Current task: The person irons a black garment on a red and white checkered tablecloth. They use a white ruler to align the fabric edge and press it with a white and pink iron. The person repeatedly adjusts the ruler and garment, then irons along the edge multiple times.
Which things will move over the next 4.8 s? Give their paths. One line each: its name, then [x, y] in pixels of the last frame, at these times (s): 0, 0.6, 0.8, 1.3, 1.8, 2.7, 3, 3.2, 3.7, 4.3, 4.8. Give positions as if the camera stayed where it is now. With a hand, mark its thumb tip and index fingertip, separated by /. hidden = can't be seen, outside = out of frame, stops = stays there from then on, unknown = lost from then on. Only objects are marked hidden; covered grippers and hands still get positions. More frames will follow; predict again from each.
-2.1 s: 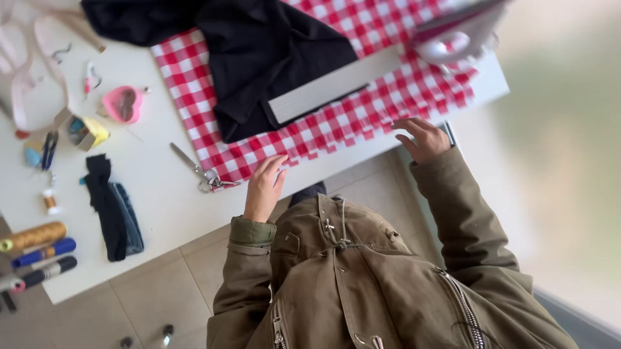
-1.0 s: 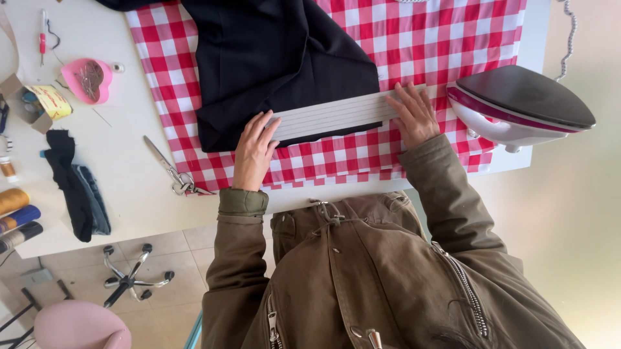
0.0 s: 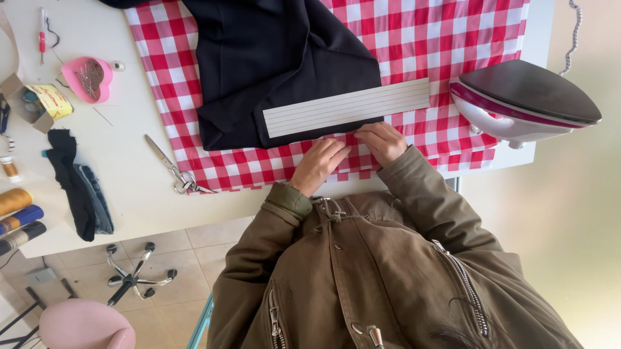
left hand: [336, 157]/[346, 147] [332, 138]/[344, 126] [335, 136]/[343, 125] [344, 128]/[342, 122] [344, 115]/[339, 111] [343, 124]/[353, 108] [346, 128]/[356, 105] [346, 129]/[357, 105] [345, 129]/[357, 105] [365, 132]/[366, 106] [370, 131]/[373, 103]
right hand: [364, 139]/[358, 135] [370, 128]/[367, 122] [369, 126]/[368, 121] [370, 121]/[372, 118] [367, 108]/[370, 106] [367, 109]/[371, 104] [372, 109]/[378, 104] [375, 116]/[382, 106] [378, 111]/[381, 109] [377, 107]/[381, 102] [384, 105]/[387, 100]

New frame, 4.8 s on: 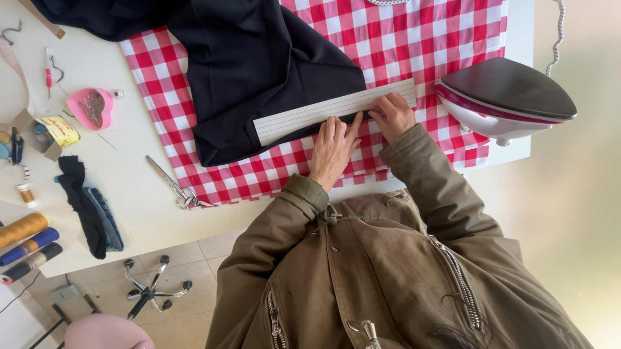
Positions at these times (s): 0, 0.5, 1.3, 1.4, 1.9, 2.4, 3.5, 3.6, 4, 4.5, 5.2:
white and pink iron: [504, 100] [504, 100] [479, 93] [459, 113] [428, 135] [421, 133] [406, 134] [404, 133] [398, 134] [395, 133] [393, 133]
left hand: [361, 138]/[360, 111] [359, 137]/[360, 111] [354, 143]/[355, 117] [354, 142]/[354, 115] [355, 141]/[357, 117] [339, 143]/[344, 123] [323, 145]/[335, 124] [320, 145]/[332, 123] [318, 145]/[325, 121] [315, 136]/[309, 130] [315, 128]/[306, 133]
right hand: [372, 112]/[375, 107] [373, 111]/[376, 108] [489, 125]/[505, 105] [468, 139]/[486, 116] [423, 152]/[429, 129] [418, 153]/[423, 129] [404, 154]/[409, 130] [403, 153]/[407, 129] [396, 153]/[401, 129] stops

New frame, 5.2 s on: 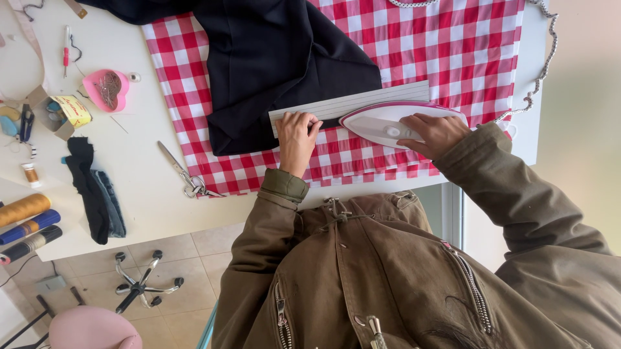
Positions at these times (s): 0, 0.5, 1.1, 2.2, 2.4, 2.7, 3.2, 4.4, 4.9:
white and pink iron: [402, 125] [388, 124] [386, 123] [380, 121] [387, 106] stops
white lined ruler: [347, 107] [347, 107] [347, 107] [347, 107] [347, 107] [347, 107] [347, 107] [335, 85] [340, 85]
black garment: [279, 63] [280, 64] [281, 64] [281, 64] [280, 65] [286, 59] [296, 59] [292, 64] [292, 63]
left hand: [323, 121]/[313, 125] [321, 122]/[313, 125] [303, 129]/[296, 129] [300, 126]/[294, 128] [297, 129]/[292, 128] [294, 133]/[291, 129] [285, 134]/[281, 125] [285, 142]/[282, 138] [279, 127]/[276, 128]
right hand: [401, 147]/[405, 123] [387, 147]/[390, 123] [386, 146]/[388, 121] [383, 144]/[381, 115] [393, 137]/[392, 107] [320, 144]/[311, 130] [300, 132]/[295, 124] [308, 112]/[297, 99] [303, 121]/[301, 113]

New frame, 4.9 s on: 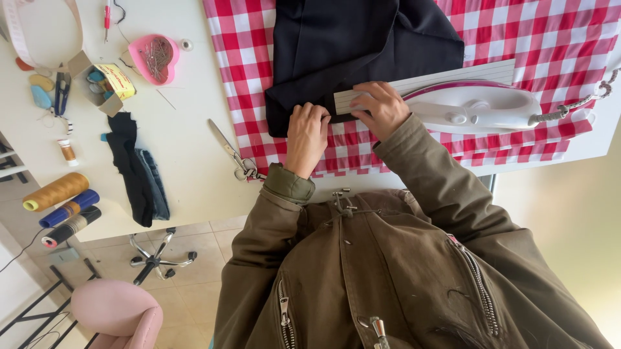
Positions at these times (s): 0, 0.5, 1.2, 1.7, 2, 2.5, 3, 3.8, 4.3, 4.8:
white and pink iron: [470, 107] [470, 107] [470, 107] [470, 107] [470, 107] [470, 107] [470, 107] [467, 109] [475, 121] [466, 123]
left hand: [327, 116]/[324, 117] [330, 116]/[325, 117] [340, 116]/[336, 117] [341, 118]/[335, 118] [340, 117]/[334, 119] [334, 117]/[334, 115] [343, 132]/[355, 113] [341, 127]/[376, 111] stops
right hand: [356, 112]/[356, 103] [356, 114]/[359, 109] [376, 108]/[370, 97] [372, 102]/[359, 88] [364, 119]/[366, 108] [365, 111]/[368, 108] [374, 110]/[374, 102] [458, 132]/[452, 104] [460, 147]/[457, 116] [451, 146]/[450, 116]

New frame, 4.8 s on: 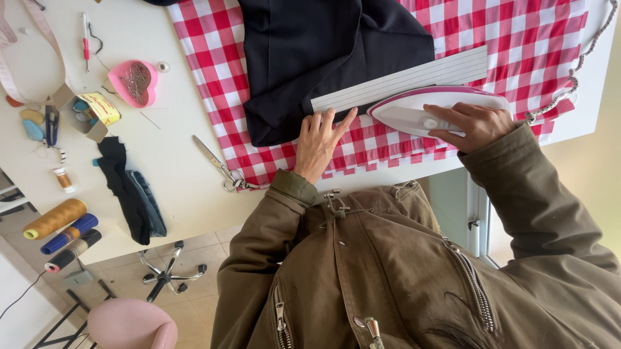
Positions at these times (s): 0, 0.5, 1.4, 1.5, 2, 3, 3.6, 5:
white and pink iron: [440, 111] [435, 110] [419, 107] [415, 108] [399, 108] [392, 110] [386, 112] [370, 141]
black garment: [324, 51] [326, 51] [329, 48] [329, 48] [330, 46] [329, 46] [331, 45] [309, 25]
left hand: [320, 127]/[354, 107] [321, 127]/[353, 108] [324, 129]/[339, 110] [325, 129]/[338, 109] [316, 131]/[322, 116] [315, 121]/[308, 122] [312, 124]/[306, 121] outside
right hand: [432, 136]/[428, 106] [428, 133]/[424, 104] [411, 131]/[407, 105] [405, 134]/[399, 108] [390, 135]/[384, 109] [386, 136]/[377, 109] [378, 139]/[370, 111] [374, 153]/[370, 127]

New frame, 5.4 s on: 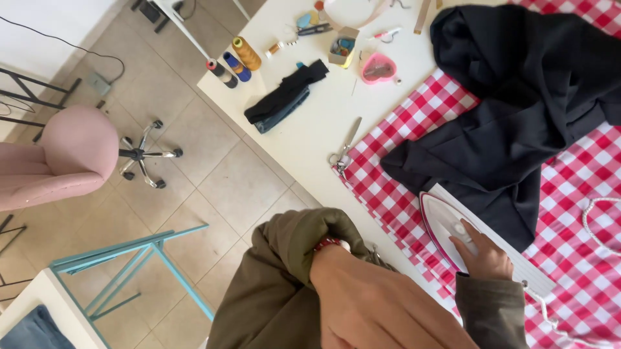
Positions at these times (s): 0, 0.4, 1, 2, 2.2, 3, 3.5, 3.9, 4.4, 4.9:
white and pink iron: [454, 231] [447, 201] [470, 194] [491, 192] [489, 198] [485, 201] [485, 202] [484, 205] [513, 222] [539, 243]
left hand: outside outside [385, 180]/[385, 179] [392, 170]/[382, 176] [393, 171]/[383, 177] [393, 171]/[379, 179] [398, 173]/[397, 171] [407, 178]/[422, 164] stops
right hand: [452, 239]/[467, 221] [445, 207]/[460, 189] [460, 200]/[472, 179] [468, 195]/[484, 177] [468, 200]/[483, 184] [461, 204]/[477, 189] [462, 203]/[478, 187] [464, 210]/[478, 188] [500, 227]/[515, 209] [537, 249]/[555, 233]

